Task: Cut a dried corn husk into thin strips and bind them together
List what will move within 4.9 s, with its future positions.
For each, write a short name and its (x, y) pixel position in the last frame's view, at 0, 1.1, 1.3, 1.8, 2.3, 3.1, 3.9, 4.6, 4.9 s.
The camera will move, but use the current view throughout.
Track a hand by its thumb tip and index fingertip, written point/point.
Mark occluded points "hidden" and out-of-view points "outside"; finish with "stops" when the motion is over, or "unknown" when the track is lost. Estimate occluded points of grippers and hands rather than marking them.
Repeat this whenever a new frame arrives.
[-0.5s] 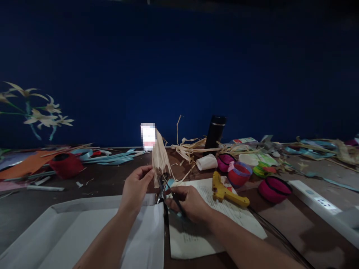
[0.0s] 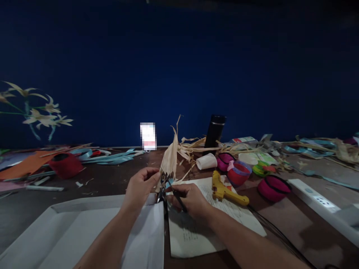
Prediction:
large dried corn husk: (169, 159) (177, 160) (176, 159) (168, 155) (150, 153) (143, 158) (147, 154) (148, 154) (152, 153)
left hand: (160, 172)/(159, 171) (163, 174)/(162, 175) (163, 175)/(163, 177) (165, 176)/(163, 178) (155, 169)/(152, 168) (157, 170)/(154, 171) (156, 169)/(154, 169) (156, 170)/(154, 169) (158, 171)/(156, 166)

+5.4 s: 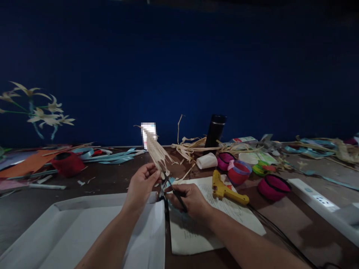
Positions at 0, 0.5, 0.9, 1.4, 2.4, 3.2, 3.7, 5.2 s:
large dried corn husk: (157, 152) (161, 153) (163, 153) (162, 153) (167, 155) (165, 155) (164, 157) (169, 158)
left hand: (161, 170)/(158, 165) (164, 172)/(162, 167) (166, 172)/(163, 167) (165, 173)/(163, 168) (167, 178)/(167, 173) (166, 177)/(166, 174) (166, 175)/(164, 175) (164, 173)/(163, 175)

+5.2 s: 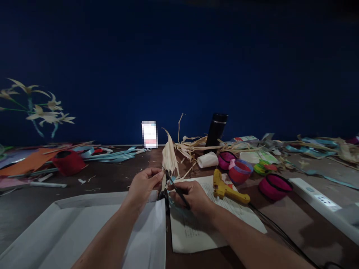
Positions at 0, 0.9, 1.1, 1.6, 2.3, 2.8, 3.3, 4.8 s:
large dried corn husk: (169, 157) (170, 157) (170, 156) (170, 157) (168, 157) (173, 158) (175, 160) (183, 165)

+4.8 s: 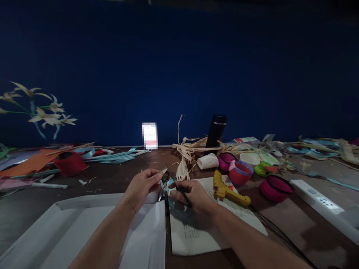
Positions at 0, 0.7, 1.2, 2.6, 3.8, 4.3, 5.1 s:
black-handled scissors: (179, 188) (185, 179) (186, 178) (176, 191) stops
small trimmed corn husk piece: (164, 172) (163, 183) (168, 176) (158, 167) (157, 167) (157, 168) (162, 174)
left hand: (163, 174)/(163, 176) (173, 185)/(172, 187) (172, 178)/(169, 182) (160, 169)/(159, 171) (159, 169)/(158, 172) (159, 169)/(158, 173) (167, 177)/(164, 180)
right hand: (171, 193)/(169, 191) (177, 187)/(178, 175) (177, 185)/(179, 175) (168, 196)/(165, 192) (168, 197)/(165, 196) stops

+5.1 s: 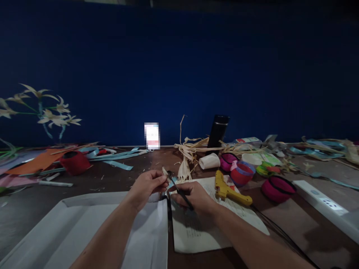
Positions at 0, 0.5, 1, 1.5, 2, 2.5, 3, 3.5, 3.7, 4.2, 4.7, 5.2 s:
black-handled scissors: (179, 191) (179, 191) (179, 190) (180, 190) (180, 190) (180, 190) (186, 182) (182, 184) (179, 184) (181, 187) (179, 188) (191, 226)
left hand: (169, 176)/(166, 179) (169, 175)/(167, 178) (167, 173)/(166, 177) (169, 178)/(168, 180) (170, 178)/(169, 181) (170, 179)/(169, 181) (167, 175)/(167, 175) (171, 176)/(170, 177) (174, 180)/(173, 181) (173, 178)/(174, 180) (171, 177)/(170, 181) (181, 209)/(179, 210)
right hand: (172, 196)/(168, 194) (172, 195)/(169, 195) (172, 194)/(169, 194) (171, 195)/(170, 196) (172, 193)/(170, 196) (173, 192)/(171, 195) (181, 187)/(187, 179) (187, 190)/(189, 183) (184, 192)/(186, 187) (185, 192)/(186, 189) (193, 173)/(191, 171) (187, 175)/(193, 170)

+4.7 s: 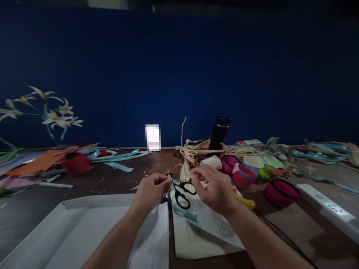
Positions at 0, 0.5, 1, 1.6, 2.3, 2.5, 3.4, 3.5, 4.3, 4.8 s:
black-handled scissors: (181, 191) (192, 230) stops
large dried corn husk: (186, 170) (186, 174) (183, 155) (190, 150) stops
small trimmed corn husk piece: hidden hidden (162, 174) (150, 170) (144, 167) (143, 171) (144, 176) (141, 174) (137, 186) (138, 187)
thin corn husk strip: hidden hidden (185, 183) (185, 183) (180, 183) (187, 189) (188, 188) (189, 192) (186, 171) (186, 171)
small corn husk scrap: (146, 182) (146, 182) (146, 182) (146, 182) (146, 182) (146, 182) (146, 182) (146, 182) (151, 182) (159, 192)
left hand: (173, 179)/(171, 184) (183, 213)/(181, 214) (163, 172)/(161, 176) (152, 168)/(150, 172) (144, 166)/(143, 169) (144, 169)/(143, 172) (144, 174)/(143, 176) (141, 174)/(141, 173) (131, 181)/(133, 181) (137, 182)/(134, 185)
right hand: (195, 176)/(193, 173) (189, 178)/(195, 172) (194, 165)/(192, 162) (193, 148)/(193, 142) (184, 184)/(183, 183) (183, 180)/(184, 180) (180, 172)/(178, 169) (178, 174)/(173, 171) (150, 184)/(151, 182) (165, 204)/(162, 198)

